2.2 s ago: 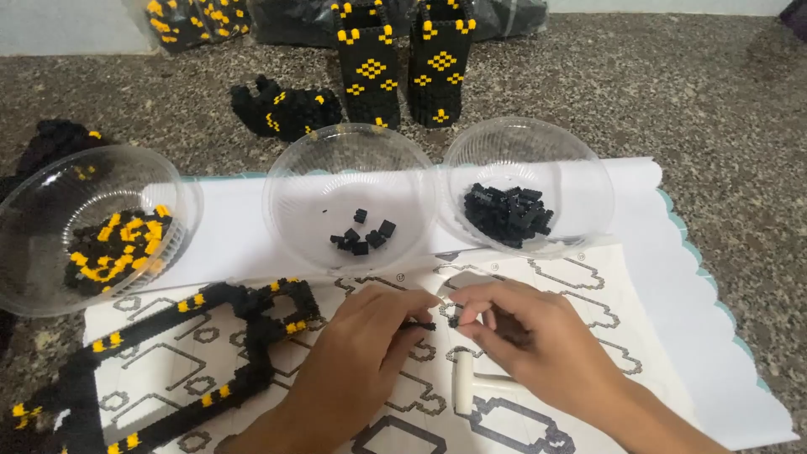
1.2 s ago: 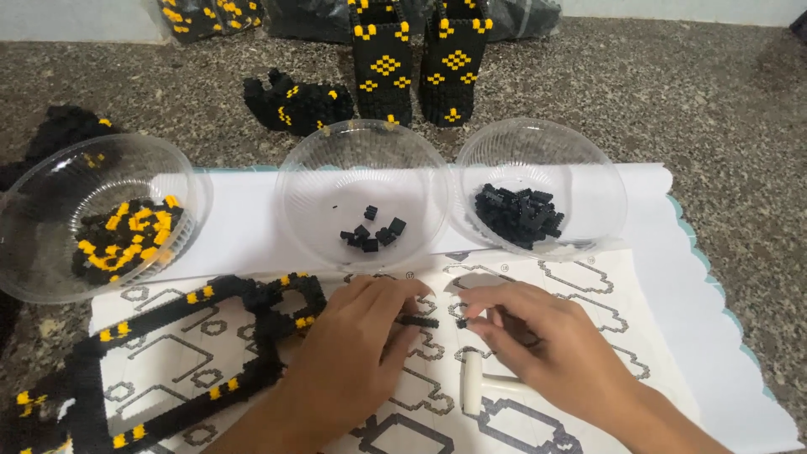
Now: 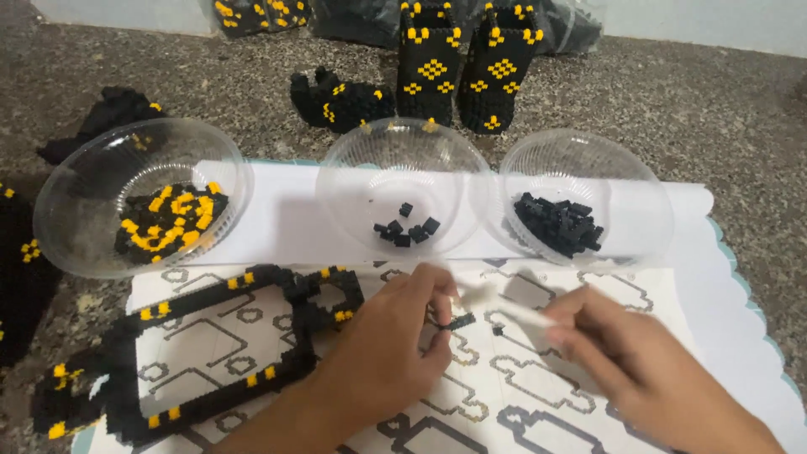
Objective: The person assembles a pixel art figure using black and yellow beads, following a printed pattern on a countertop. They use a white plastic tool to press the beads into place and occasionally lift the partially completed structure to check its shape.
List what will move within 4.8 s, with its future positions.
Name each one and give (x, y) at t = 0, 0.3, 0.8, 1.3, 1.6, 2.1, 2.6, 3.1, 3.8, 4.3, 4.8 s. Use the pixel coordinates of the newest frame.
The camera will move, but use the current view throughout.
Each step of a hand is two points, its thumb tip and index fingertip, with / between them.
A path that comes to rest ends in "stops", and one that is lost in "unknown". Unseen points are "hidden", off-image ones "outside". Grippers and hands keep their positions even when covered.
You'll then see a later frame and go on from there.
small white plastic hammer: (514, 310) (509, 315) (530, 299) (546, 279) (522, 294) (514, 305) stops
thin strip of joined black beads: (454, 323) (454, 325) (454, 320) (468, 325) (474, 332) stops
left hand: (439, 337)/(450, 307) (441, 334)/(449, 306) (442, 344)/(460, 308) (477, 333)/(477, 317) (477, 336)/(483, 326) (473, 333)/(481, 325) (473, 333)/(480, 323) (470, 334)/(477, 332) (465, 334)/(476, 336) stops
right hand: (560, 338)/(544, 337) (546, 337)/(552, 348) (567, 320)/(556, 313) (522, 343)/(524, 318) (512, 342)/(531, 336) (505, 347)/(510, 335) (506, 348)/(511, 334) (506, 346)/(509, 334) (508, 347)/(537, 348) stops

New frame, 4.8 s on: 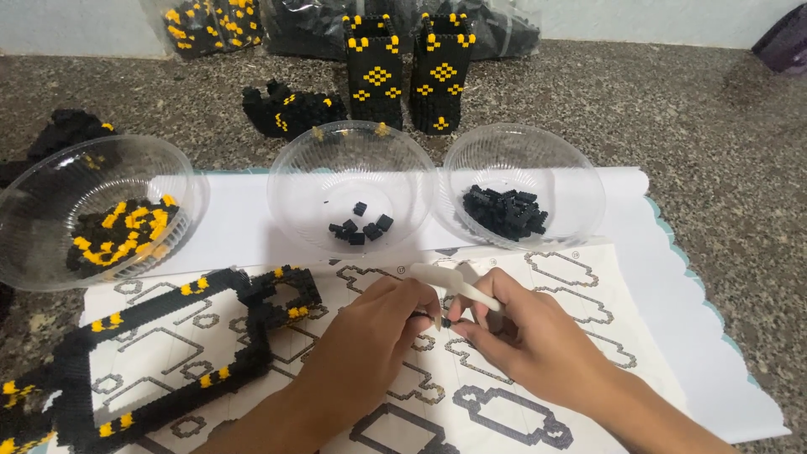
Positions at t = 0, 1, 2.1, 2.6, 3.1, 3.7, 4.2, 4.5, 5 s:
small white plastic hammer: (467, 289) (466, 290) (467, 291) (472, 281) (468, 292) (468, 292) (480, 274) (474, 283) (475, 292)
left hand: (417, 315)/(428, 317) (422, 315)/(425, 323) (417, 317)/(425, 318) (414, 322)/(425, 324) (420, 328)/(429, 326) (419, 325)/(427, 334) (400, 326)/(402, 316) (390, 317)/(394, 319) (377, 318)/(392, 321)
right hand: (462, 330)/(488, 327) (460, 329)/(484, 325) (462, 330)/(485, 326) (458, 339)/(488, 325) (460, 337)/(486, 330) (460, 336)/(485, 329) (495, 298)/(486, 322) (508, 295)/(509, 324) (512, 311)/(482, 302)

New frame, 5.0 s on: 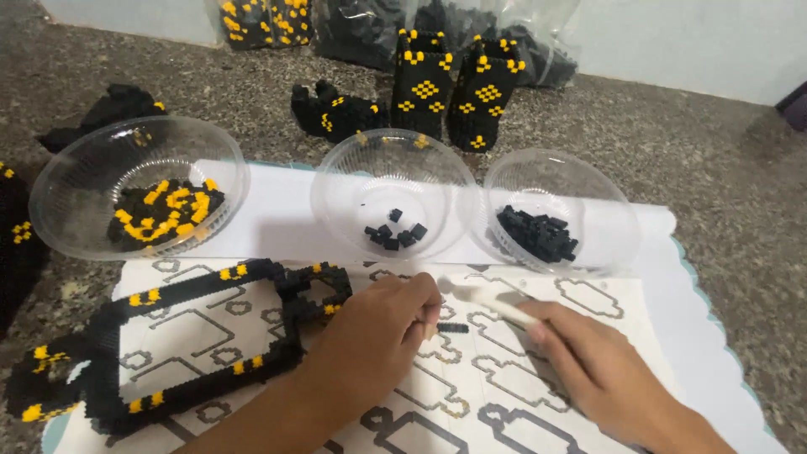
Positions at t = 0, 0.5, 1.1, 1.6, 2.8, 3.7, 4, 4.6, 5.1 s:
small white plastic hammer: (502, 306) (531, 309) (522, 316) (501, 327) (512, 326) (498, 332) (510, 327) (499, 325) (507, 325)
right hand: (540, 328)/(508, 317) (566, 337)/(544, 328) (562, 348)/(541, 326) (539, 364)/(523, 329) (562, 355)/(534, 332) (539, 366)/(530, 351) (547, 356)/(529, 340) stops

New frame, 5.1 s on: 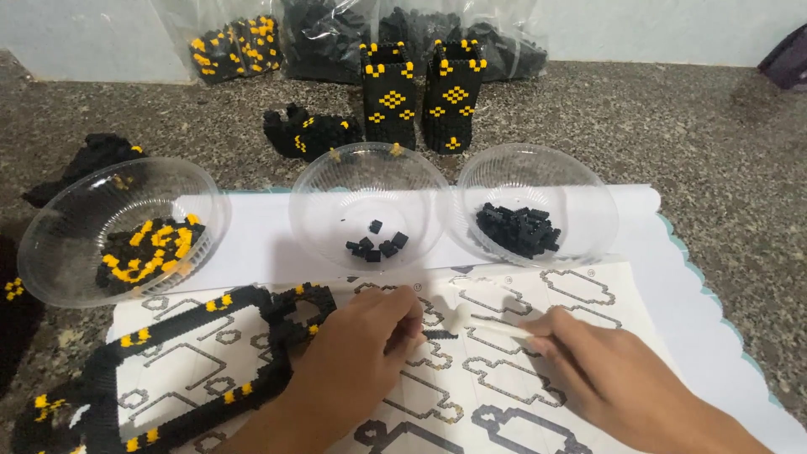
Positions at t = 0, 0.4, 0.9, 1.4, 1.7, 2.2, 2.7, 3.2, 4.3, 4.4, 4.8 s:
small white plastic hammer: (496, 327) (497, 329) (498, 326) (498, 323) (499, 325) (497, 322) (495, 341) (496, 393) stops
thin strip of joined black beads: (435, 334) (434, 334) (435, 335) (435, 333) (463, 337) (465, 330) (458, 328) (445, 331) stops
left hand: (409, 338)/(408, 333) (409, 337)/(405, 337) (414, 339)/(406, 337) (413, 341)/(408, 336) (433, 339)/(437, 335) (442, 335)/(440, 333) (438, 337)/(435, 330) (428, 340)/(427, 331) (435, 341)/(433, 326) stops
right hand: (536, 347)/(521, 336) (540, 349)/(533, 350) (544, 350)/(530, 341) (544, 340)/(530, 340) (539, 343)/(532, 339) (529, 362)/(521, 345) (524, 368)/(510, 345) (525, 408)/(508, 393) (534, 243)/(511, 234) (532, 239)/(511, 227) (552, 205)/(529, 198)

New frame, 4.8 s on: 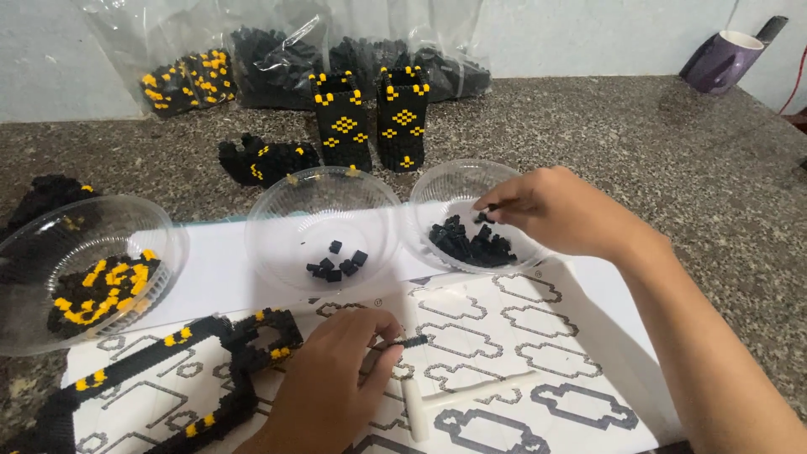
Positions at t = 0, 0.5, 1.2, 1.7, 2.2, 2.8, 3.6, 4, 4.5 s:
short black bead block: (487, 209) (451, 336) (432, 344) (422, 346) (423, 346) (423, 345) (429, 344) hidden hidden
left hand: (395, 351)/(392, 338) (400, 358)/(412, 331) (397, 336)/(399, 341) (398, 344)/(401, 342) (395, 340)/(400, 343) (399, 346)/(403, 349) (403, 343)/(408, 350) (392, 347)/(408, 356) (379, 348)/(388, 348)
right hand: (493, 214)/(474, 210) (451, 349)/(446, 338) (442, 350)/(430, 337) (439, 351)/(424, 328) (438, 349)/(421, 328) (437, 348)/(421, 331) (437, 347)/(416, 319) (433, 353)/(413, 320) (467, 426)/(472, 384)

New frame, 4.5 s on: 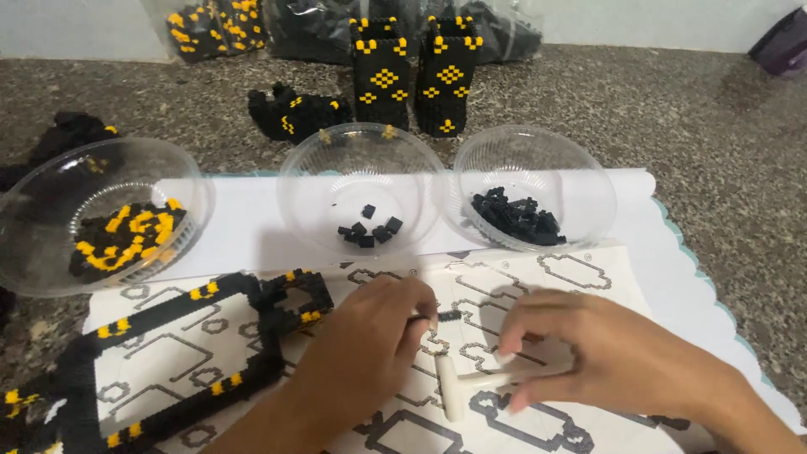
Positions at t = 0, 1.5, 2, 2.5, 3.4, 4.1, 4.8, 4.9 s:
small white plastic hammer: (489, 380) (475, 306) (475, 302) (474, 303) (468, 318) stops
left hand: (413, 322)/(423, 323) (422, 328)/(416, 297) (422, 330)/(416, 300) (426, 339)/(417, 302) (409, 336)/(408, 308) (413, 339)/(405, 317) stops
right hand: (504, 412)/(510, 369) (505, 320)/(507, 321) (510, 318)/(503, 320) (509, 316)/(508, 316) (496, 335)/(493, 330) (501, 333)/(487, 331) (503, 335)/(486, 336) (508, 330)/(489, 335)

